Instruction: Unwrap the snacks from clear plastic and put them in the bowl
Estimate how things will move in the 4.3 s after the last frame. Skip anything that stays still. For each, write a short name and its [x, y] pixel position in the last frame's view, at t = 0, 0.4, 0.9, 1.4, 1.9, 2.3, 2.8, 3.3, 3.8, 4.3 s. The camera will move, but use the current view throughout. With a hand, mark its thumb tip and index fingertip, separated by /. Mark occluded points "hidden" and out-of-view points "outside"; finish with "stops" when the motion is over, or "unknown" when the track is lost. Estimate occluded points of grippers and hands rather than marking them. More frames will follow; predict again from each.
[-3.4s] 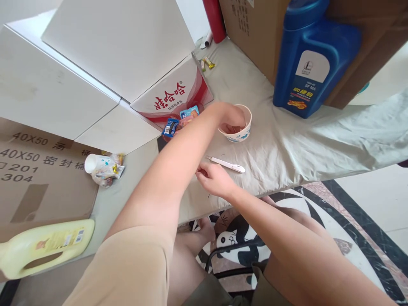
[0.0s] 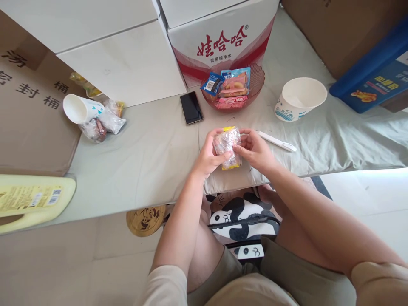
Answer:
yellow snack packets: [228, 148] [206, 140] [218, 136] [222, 135] [223, 152] [225, 150] [226, 153] [225, 155] [228, 162] [243, 139]
clear plastic wrap sheet: [228, 145] [203, 137] [217, 136] [223, 134] [212, 149] [222, 149] [217, 165] [222, 169] [218, 160] [208, 159]
white utility knife: [277, 141] [268, 137] [236, 144] [258, 134] [261, 135] stops
left hand: [235, 153]/[224, 131] [211, 141]/[201, 126] [225, 140]/[208, 122] [222, 140]/[211, 130] [192, 141]/[188, 135] [199, 141]/[198, 139] [198, 169]/[198, 172] [211, 157]/[207, 158] [199, 141]/[199, 147] [191, 140]/[192, 146]
right hand: [231, 147]/[234, 135] [268, 139]/[270, 134] [236, 151]/[236, 157] [258, 136]/[256, 134] [242, 152]/[236, 149] [251, 143]/[249, 130] [247, 172]/[245, 175] [235, 157]/[228, 145] [231, 166]/[225, 154] [236, 148]/[243, 139]

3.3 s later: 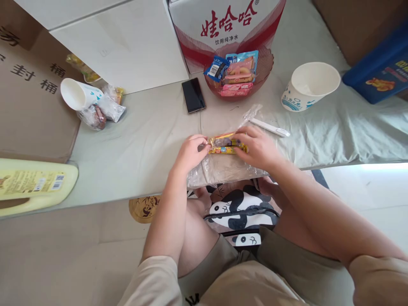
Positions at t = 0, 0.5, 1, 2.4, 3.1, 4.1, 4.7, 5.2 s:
yellow snack packets: [226, 144] [229, 151] [248, 127] [245, 67] stops
clear plastic wrap sheet: [223, 157] [220, 146] [217, 146] [219, 148] [230, 145] [233, 139] [220, 141] [221, 163]
left hand: [212, 147]/[208, 147] [200, 129]/[199, 136] [191, 128]/[193, 135] [200, 129]/[200, 135] [192, 127]/[198, 129] [204, 140]/[197, 130] [176, 148]/[171, 148] [190, 181]/[189, 181]
right hand: [236, 147]/[230, 135] [232, 156]/[226, 144] [238, 137]/[246, 127] [240, 135]/[236, 130] [263, 148]/[270, 152] [267, 129]/[281, 114] [265, 142]/[266, 126] [254, 157]/[254, 161]

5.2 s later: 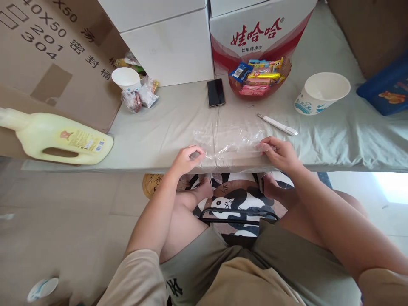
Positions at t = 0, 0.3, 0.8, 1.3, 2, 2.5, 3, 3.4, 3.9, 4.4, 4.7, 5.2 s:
clear plastic wrap sheet: [231, 146] [235, 143] [234, 147] [232, 141] [241, 158] [235, 150] [230, 147] [232, 143] [228, 143] [230, 147] [232, 142] [225, 145]
left hand: [203, 156]/[201, 158] [197, 135]/[197, 145] [200, 139]/[199, 143] [197, 144]/[197, 144] [212, 141]/[210, 129] [206, 118]/[205, 115] [225, 142]/[224, 134] [220, 133]/[217, 129] [216, 130]/[209, 127] [220, 137]/[216, 128] [218, 142]/[220, 139] [213, 124]/[210, 132]
right hand: [260, 144]/[260, 149] [269, 128]/[266, 141] [270, 133]/[261, 137] [259, 138]/[266, 122] [250, 149]/[248, 130] [235, 149]/[238, 152] [238, 138]/[243, 133] [243, 133]/[251, 130] [250, 126]/[248, 126] [242, 139]/[245, 121] [245, 141]/[242, 139] [236, 143]/[240, 134]

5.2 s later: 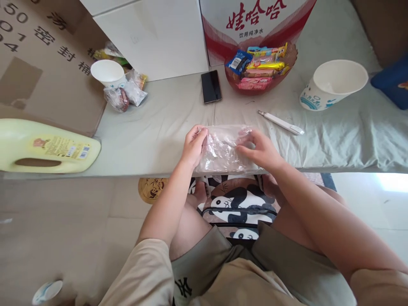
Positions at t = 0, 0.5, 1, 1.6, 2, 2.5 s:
clear plastic wrap sheet: [223, 149] [226, 146] [231, 139] [230, 142] [249, 126] [237, 133]
left hand: [208, 125]/[206, 134] [215, 133]/[216, 133] [221, 138]/[216, 137] [215, 138]/[212, 134] [225, 133]/[219, 126] [239, 135]/[236, 122]
right hand: [236, 146]/[239, 136] [236, 143]/[238, 141] [239, 139]/[244, 140] [244, 136]/[246, 127] [246, 136]/[251, 136] [242, 140]/[249, 126]

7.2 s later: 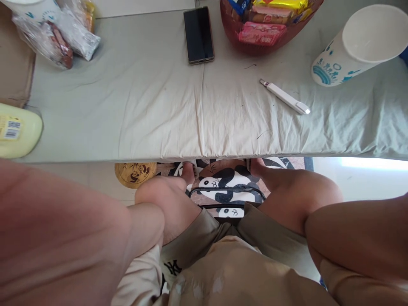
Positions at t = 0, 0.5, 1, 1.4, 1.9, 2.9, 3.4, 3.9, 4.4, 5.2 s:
plastic-wrapped silvery white snack: [78, 36] [78, 36] [78, 36] [78, 36] [79, 34] [226, 93] [212, 111] [212, 108] [214, 103] [181, 96]
black smartphone: [198, 35] [198, 35] [198, 35] [198, 35] [198, 35] [198, 29] [197, 16] [197, 22] [195, 30] [195, 30]

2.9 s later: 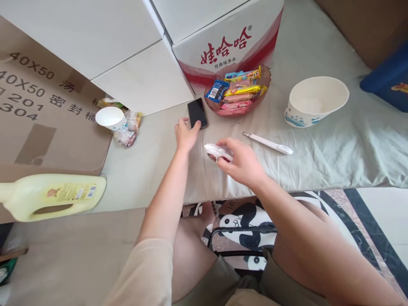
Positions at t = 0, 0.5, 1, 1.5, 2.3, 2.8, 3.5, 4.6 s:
white utility knife: [268, 143] [268, 143] [268, 143] [268, 143] [268, 143] [257, 143] [245, 150] [259, 147]
plastic-wrapped silvery white snack: [218, 152] [211, 165] [212, 162] [213, 157] [190, 156] [199, 153] [199, 147] [218, 158]
black smartphone: [198, 113] [198, 103] [198, 106] [197, 112] stops
left hand: [199, 123]/[189, 120] [211, 104]/[192, 103] [209, 107]/[195, 108] [203, 160]/[205, 161] [186, 156]/[181, 151] [195, 155]/[191, 152] [195, 148]/[185, 140] [215, 164]/[212, 156]
right hand: [219, 159]/[215, 148] [221, 168]/[214, 158] [222, 167]/[215, 156] [216, 163]/[214, 155] [228, 151]/[225, 145] [255, 147]/[253, 144] [245, 152]/[244, 151] [232, 161]/[224, 159]

